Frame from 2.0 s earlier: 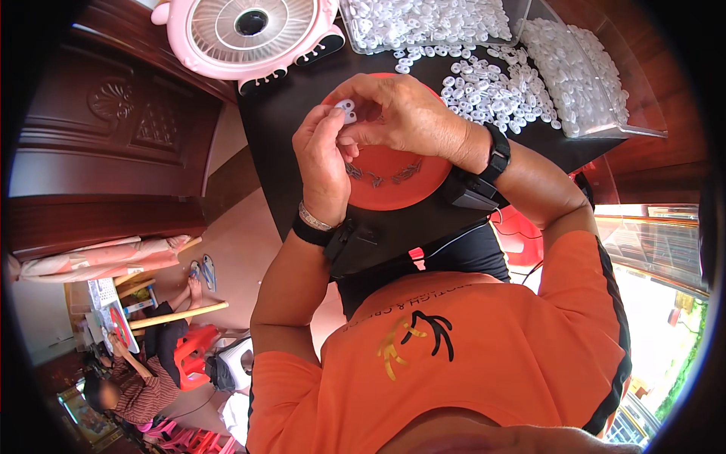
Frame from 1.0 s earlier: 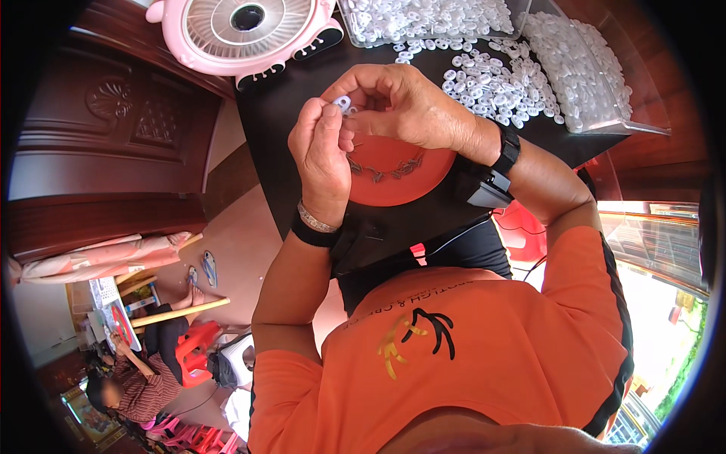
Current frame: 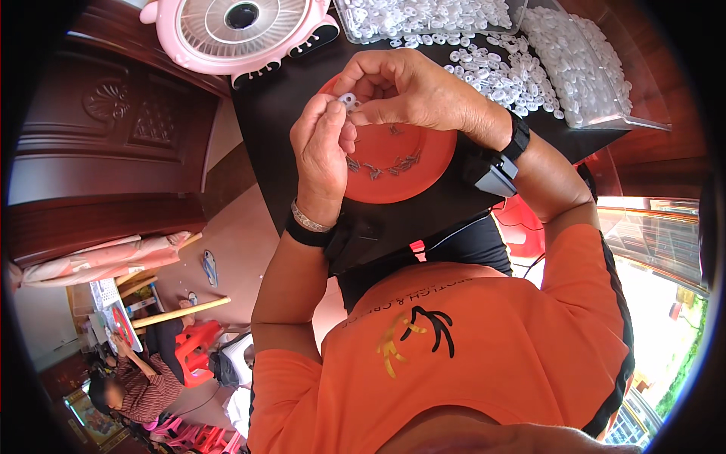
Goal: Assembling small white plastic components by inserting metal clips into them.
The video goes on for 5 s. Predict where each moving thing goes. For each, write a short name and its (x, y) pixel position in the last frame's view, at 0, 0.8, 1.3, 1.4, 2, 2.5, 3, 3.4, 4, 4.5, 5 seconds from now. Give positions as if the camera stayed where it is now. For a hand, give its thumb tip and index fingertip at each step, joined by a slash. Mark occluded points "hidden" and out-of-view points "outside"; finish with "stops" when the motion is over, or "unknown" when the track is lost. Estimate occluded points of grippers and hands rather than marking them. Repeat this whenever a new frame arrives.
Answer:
white plastic piece: (347, 100) (348, 107) (333, 104) (329, 104) (337, 103) (339, 101) (335, 98) (331, 96) (326, 93) (317, 93) (320, 95)
white plastic piece: (355, 107) (355, 106) (342, 108) (338, 107) (341, 113) (347, 113) (345, 102) (344, 93) hidden hidden hidden
wooden toothpick: hidden hidden hidden hidden hidden hidden (350, 143) (350, 143) (350, 143) (348, 134) (347, 124)
left hand: (338, 99)/(352, 110) (330, 104)/(345, 120) (322, 102)/(337, 108) (318, 103)/(333, 111) (325, 102)/(335, 118) (326, 101)/(338, 114) (322, 99)/(337, 112) (325, 100)/(338, 110) (320, 97)/(329, 109) (303, 95)/(320, 107) (307, 95)/(322, 108)
right hand: (359, 124)/(343, 101) (344, 130)/(345, 107) (339, 127)/(326, 101) (338, 125)/(324, 101) (350, 122)/(323, 103) (353, 124)/(323, 102) (353, 113)/(330, 91) (354, 96)/(345, 83) (383, 109)/(374, 103) (357, 146)/(348, 134) (367, 119)/(356, 107)

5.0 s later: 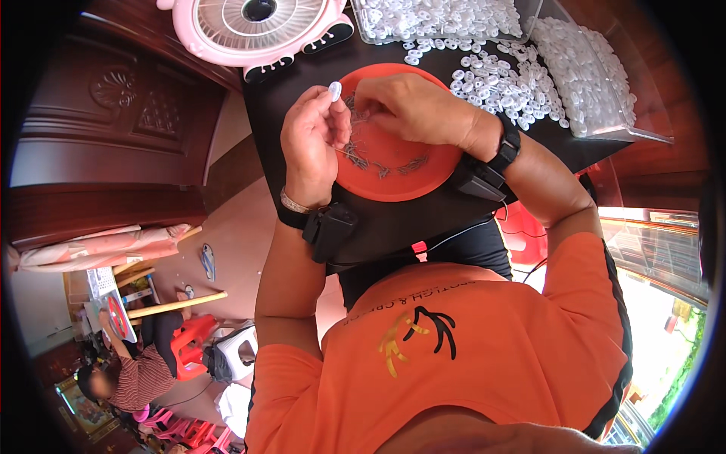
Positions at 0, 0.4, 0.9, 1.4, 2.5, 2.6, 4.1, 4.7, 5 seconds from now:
white plastic piece: (335, 91) (335, 90) (341, 90) (337, 91) (355, 103) (355, 102) (343, 103) (342, 101) (345, 96)
wooden toothpick: (361, 120) (359, 101) (360, 93) (361, 93) (370, 104) (370, 104) (357, 107) (350, 107) (353, 99)
left hand: (322, 90)/(335, 104) (325, 91)/(339, 105) (330, 92)/(345, 101) (330, 89)/(340, 104) (343, 99)/(352, 116) (343, 100)/(352, 116) (335, 97)/(339, 118) (329, 91)/(346, 95) (335, 90)/(348, 89)
right hand: (378, 118)/(368, 105) (378, 102)/(369, 93) (378, 96)/(370, 89) (380, 101)/(374, 91) (388, 105)/(367, 96) (387, 104)/(367, 96) (366, 110)/(362, 103) stops

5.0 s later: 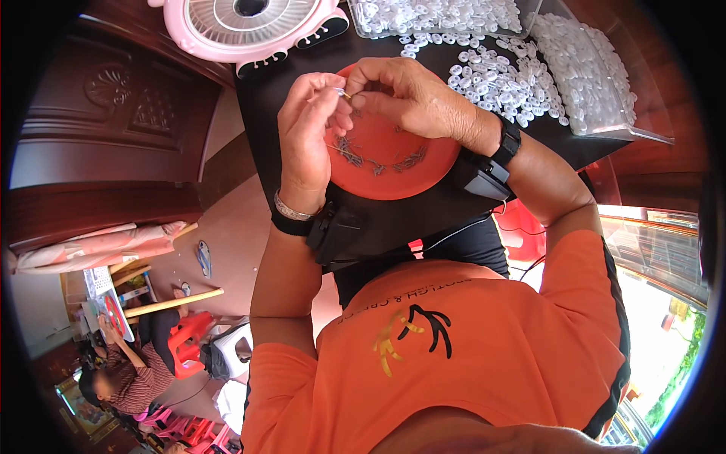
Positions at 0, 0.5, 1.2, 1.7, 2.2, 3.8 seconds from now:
white plastic piece: (339, 92) (335, 90) (345, 94) (347, 96) (329, 92) (379, 120)
wooden toothpick: (346, 95) (344, 89) (353, 75) (357, 73) (366, 78) hidden
left hand: (328, 86)/(342, 84) (336, 91)/(344, 97) (342, 93)/(350, 101) (341, 96)/(356, 90) (324, 90)/(335, 94) (327, 83)/(339, 93)
right hand: (360, 104)/(356, 99) (356, 98)/(353, 95) (368, 83)/(364, 83) (372, 81)/(367, 79) (387, 85)/(381, 78) unknown

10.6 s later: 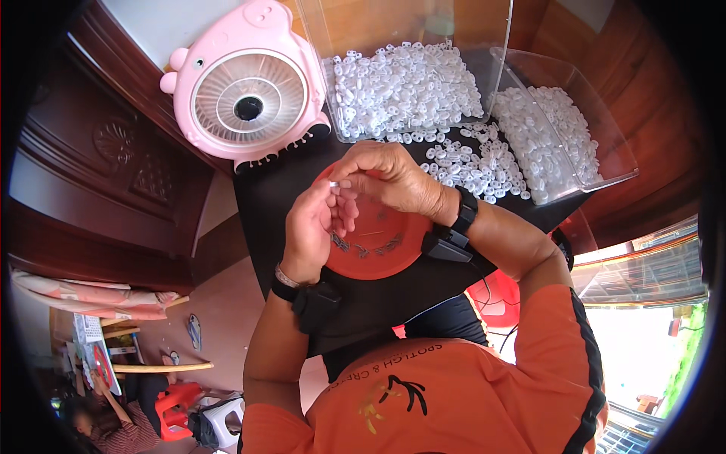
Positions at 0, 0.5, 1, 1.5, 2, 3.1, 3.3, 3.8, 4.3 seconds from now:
white plastic piece: (332, 185) (337, 192) (330, 187) (326, 185) (315, 180) (322, 179) (318, 180) (323, 180) (341, 186)
left hand: (323, 180)/(346, 195) (329, 190)/(337, 192) (324, 184)/(336, 185) (320, 184)/(331, 190) (308, 179)/(317, 188) (316, 178)/(329, 188) (313, 180)/(326, 187) (317, 180)/(331, 187) (336, 186)/(348, 198)
right hand: (344, 184)/(339, 180) (347, 188)/(332, 183) (339, 192)/(331, 181) (345, 186)/(341, 175) (377, 196)/(376, 190) (376, 196)/(378, 194) (376, 192)/(376, 190) (369, 193)/(368, 185) (348, 165)/(345, 168)

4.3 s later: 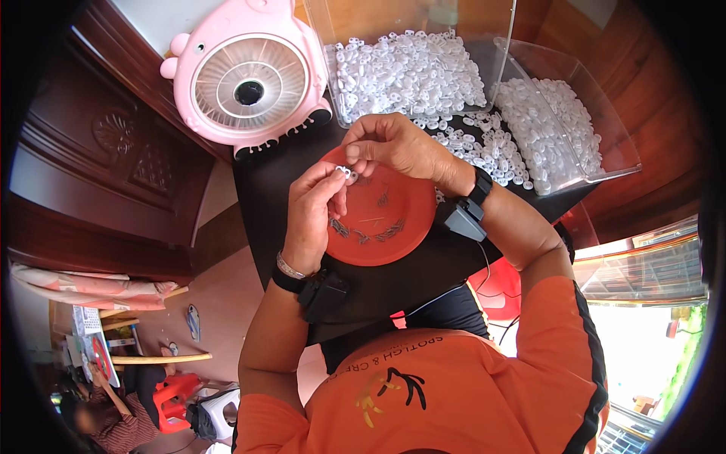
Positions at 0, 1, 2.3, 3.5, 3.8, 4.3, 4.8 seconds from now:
white plastic piece: (343, 171) (341, 173) (328, 167) (333, 170) stops
white plastic piece: (353, 177) hidden (335, 166) (337, 153) (336, 154) (332, 162) (331, 165)
left hand: (338, 171)/(349, 183) (341, 175)/(349, 188) (322, 168)/(332, 177) (329, 169)/(336, 183) stops
right hand: (350, 150)/(347, 153) (340, 163)/(347, 171) (345, 166)/(332, 161) (347, 152)/(337, 147) (345, 155)/(336, 149) (342, 163)/(335, 158) (341, 168)/(333, 163)

